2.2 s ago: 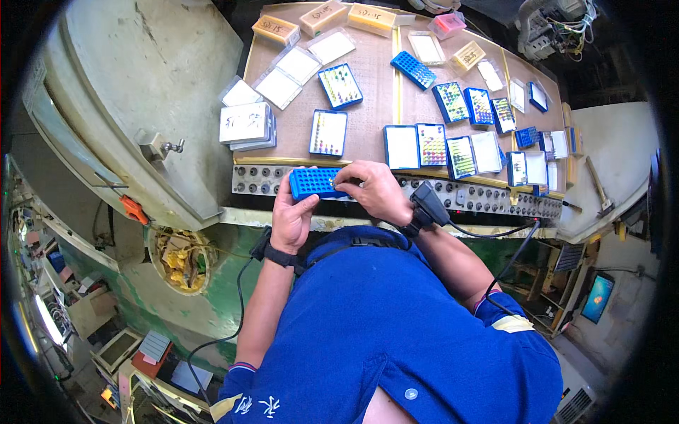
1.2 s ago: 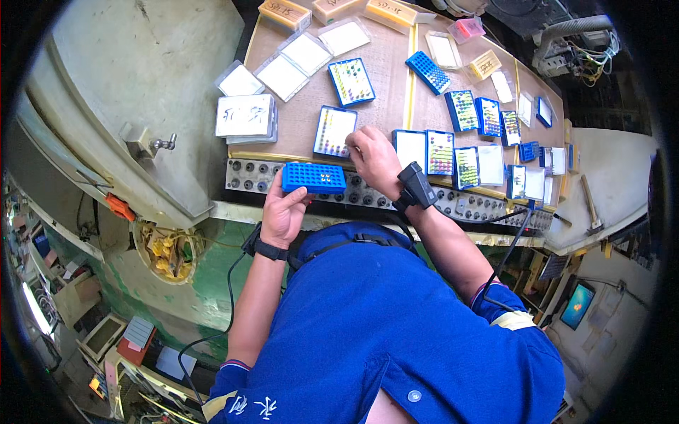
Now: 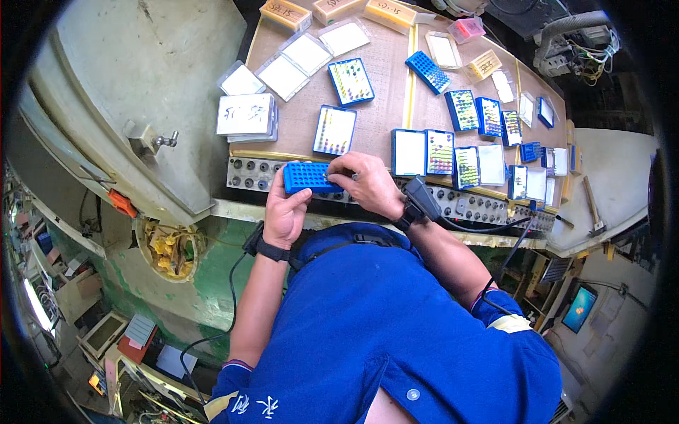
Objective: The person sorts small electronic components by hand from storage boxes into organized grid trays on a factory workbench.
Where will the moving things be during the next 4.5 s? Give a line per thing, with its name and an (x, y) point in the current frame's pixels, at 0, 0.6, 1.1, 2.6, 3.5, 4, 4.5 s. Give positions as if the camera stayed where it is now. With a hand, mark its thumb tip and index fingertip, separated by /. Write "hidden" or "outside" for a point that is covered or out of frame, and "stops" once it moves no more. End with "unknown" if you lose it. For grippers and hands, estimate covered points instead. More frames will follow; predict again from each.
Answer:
right hand: (333, 178)/(332, 173) (346, 147)/(347, 143) (342, 138)/(344, 135) (333, 163)/(333, 159) (337, 131)/(337, 126) (333, 139)/(333, 134) (331, 190)/(334, 153)

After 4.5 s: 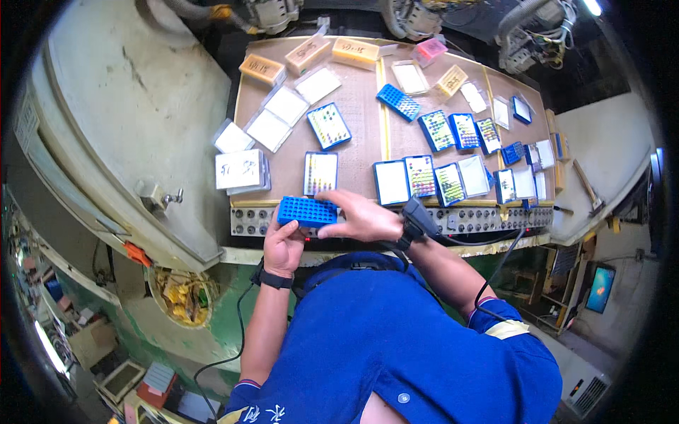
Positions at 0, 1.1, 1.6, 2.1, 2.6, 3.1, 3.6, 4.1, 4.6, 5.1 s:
blue perforated rack: (308, 212) (373, 106) stops
blue tray with empty white insert: (392, 182) (392, 182) (392, 182) (392, 182) (366, 172) (380, 163) stops
blue bit box with clear hinged lid: (505, 185) (505, 185) (505, 185) (505, 185) (505, 185) (505, 185) (505, 185) (505, 185) (494, 182) (434, 216)
left hand: (295, 222)/(291, 198) (316, 180)/(296, 163) (321, 189)/(309, 167) (368, 211)/(370, 175) (364, 194)/(354, 156) (373, 186)/(375, 154) (385, 236)/(377, 237) (375, 239)/(371, 237) (379, 234)/(376, 232) (368, 201)/(402, 210)
right hand: (324, 227)/(322, 194) (388, 186)/(388, 179) (356, 214)/(355, 204) (415, 229)/(418, 231) (409, 239)/(411, 234) (423, 233)/(424, 229) (465, 208)/(468, 209) (492, 203)/(494, 204) (508, 188)/(509, 195) (461, 192)/(456, 183)

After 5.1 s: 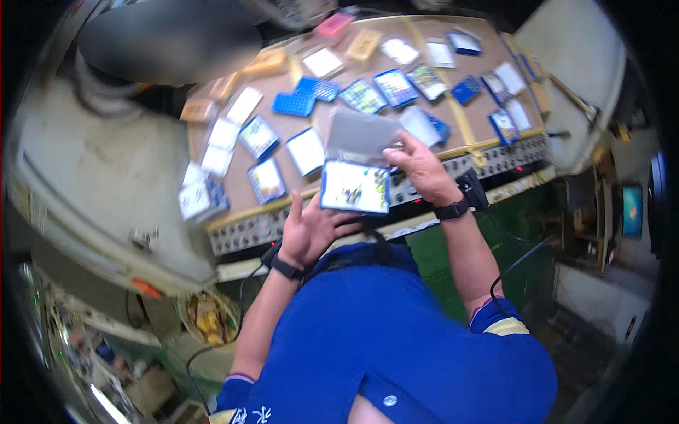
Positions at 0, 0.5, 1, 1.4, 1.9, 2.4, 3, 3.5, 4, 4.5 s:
blue bit box with clear hinged lid: (355, 188) (238, 260) (237, 268) (244, 260) (253, 272) (250, 275) (258, 273) stops
left hand: (292, 193)/(337, 191) (210, 258)/(239, 229) (223, 267)/(233, 241) (218, 264)/(243, 238) (228, 282)/(248, 253) (222, 287)/(246, 250) (229, 283)/(251, 253) (230, 278)/(252, 251) (232, 276)/(256, 249) (235, 277)/(258, 250)
right hand: (387, 152)/(383, 145) (266, 243)/(265, 232) (258, 248)/(259, 242) (282, 174)/(282, 171) (281, 179)/(278, 176) (281, 181)/(279, 177) (273, 254)/(267, 252) (274, 250)/(269, 248) (269, 170)/(269, 167) (270, 178)/(268, 175)

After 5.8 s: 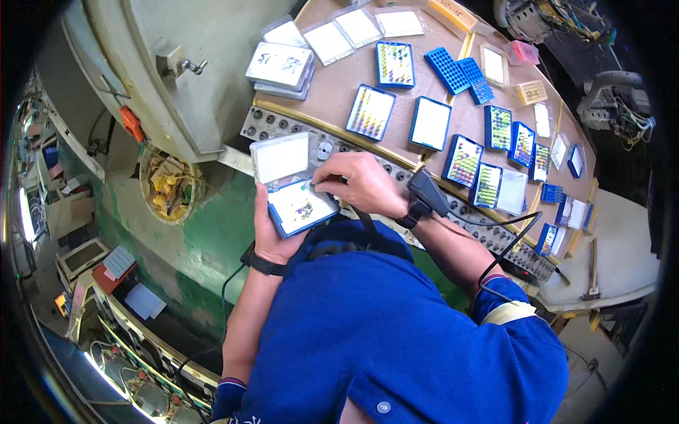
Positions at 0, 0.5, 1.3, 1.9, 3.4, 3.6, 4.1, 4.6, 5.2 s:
left hand: (253, 183)/(296, 168) (262, 178)/(314, 169) (250, 181)/(305, 163) (250, 181)/(295, 164) (254, 175)/(306, 161) (247, 174)/(304, 157) (253, 174)/(301, 160) (255, 174)/(316, 164) (253, 172)/(315, 161)
right hand: (323, 190)/(320, 179) (383, 114)/(384, 110) (388, 114)/(385, 109) (323, 205)/(318, 195) (387, 112)/(384, 106) (386, 116)/(384, 110) (326, 179)/(322, 169) (376, 105)/(376, 101) (376, 105)/(374, 101)

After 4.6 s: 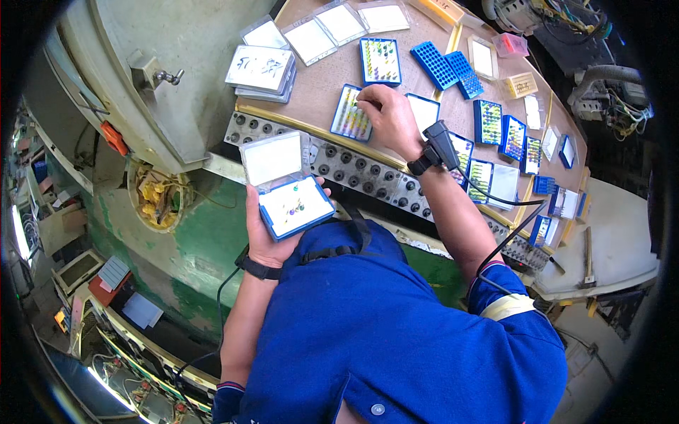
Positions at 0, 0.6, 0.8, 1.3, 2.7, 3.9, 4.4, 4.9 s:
blue bit box with clear hinged lid: (296, 207) (294, 205) (291, 205) (288, 203) (283, 198) (363, 206) (374, 191) (373, 197)
left hand: (242, 183)/(304, 168) (240, 181)/(302, 165) (237, 182)/(297, 164) (236, 182)/(289, 163) (224, 179)/(289, 157) (319, 153)/(372, 163) (337, 142)/(373, 150) (334, 146)/(373, 156)
right hand: (363, 104)/(363, 100) (363, 104)/(360, 100) (362, 105)/(359, 97) (325, 167)/(318, 154) (361, 113)/(360, 102) (401, 208)/(400, 202) (424, 207)/(425, 204) (417, 200)/(418, 195)

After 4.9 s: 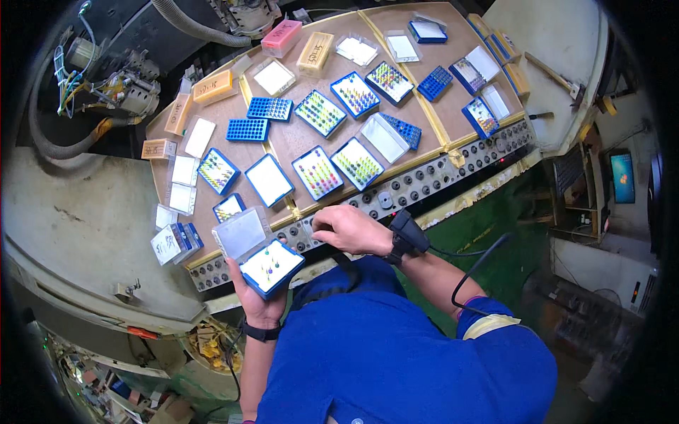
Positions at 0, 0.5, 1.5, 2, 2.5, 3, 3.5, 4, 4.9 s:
blue bit box with clear hinged lid: (271, 267) (252, 293) (270, 223) (273, 177) (265, 178) stops
blue tray of green and yellow bits: (319, 112) (319, 112) (320, 112) (318, 127) (255, 270) (259, 311) (245, 296) (235, 283) (236, 284)
left hand: (223, 260)/(261, 237) (206, 299)/(241, 258) (232, 218)/(256, 199) (254, 182)/(251, 179) (226, 277)/(243, 248) (227, 317)/(243, 286) (218, 298)/(237, 274) (213, 280)/(232, 261) (210, 285)/(230, 263)
right hand: (316, 234)/(319, 227) (329, 109)/(330, 104) (320, 131)/(328, 96) (320, 150)/(330, 101) (266, 260)/(261, 238) (246, 286)/(241, 282) (236, 277)/(229, 271) (243, 203)/(242, 199) (248, 207)/(246, 203)

